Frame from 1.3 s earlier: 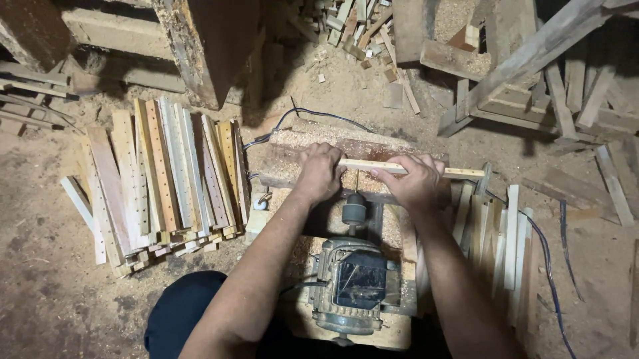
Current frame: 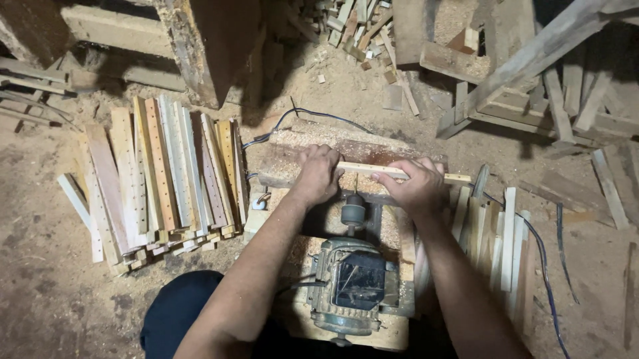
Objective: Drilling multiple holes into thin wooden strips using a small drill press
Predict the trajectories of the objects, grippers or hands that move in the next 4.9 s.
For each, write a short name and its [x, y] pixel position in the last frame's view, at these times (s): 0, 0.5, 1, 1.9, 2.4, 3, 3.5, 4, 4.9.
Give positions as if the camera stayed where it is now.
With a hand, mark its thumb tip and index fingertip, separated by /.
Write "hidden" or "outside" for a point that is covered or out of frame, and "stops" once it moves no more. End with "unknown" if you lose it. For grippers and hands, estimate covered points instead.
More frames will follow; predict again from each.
thin pale wooden strip: [396, 173] [385, 169] [384, 171] [373, 168] [364, 165] [362, 168] [350, 165] [348, 164] [334, 163]
right hand: [375, 178]/[390, 171] [376, 174]/[391, 168] [377, 178]/[391, 170] [378, 176]/[392, 170] [389, 176]/[399, 167] [389, 179]/[400, 170] [388, 175]/[394, 168] [386, 177]/[394, 171] [380, 176]/[387, 168]

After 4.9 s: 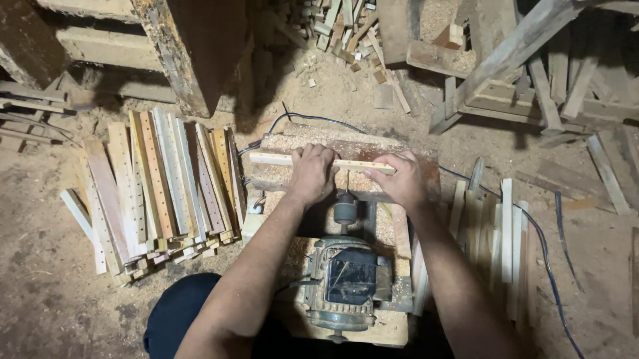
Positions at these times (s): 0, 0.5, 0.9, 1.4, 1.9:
thin pale wooden strip: [323, 163] [313, 160] [310, 161] [299, 161] [298, 162]

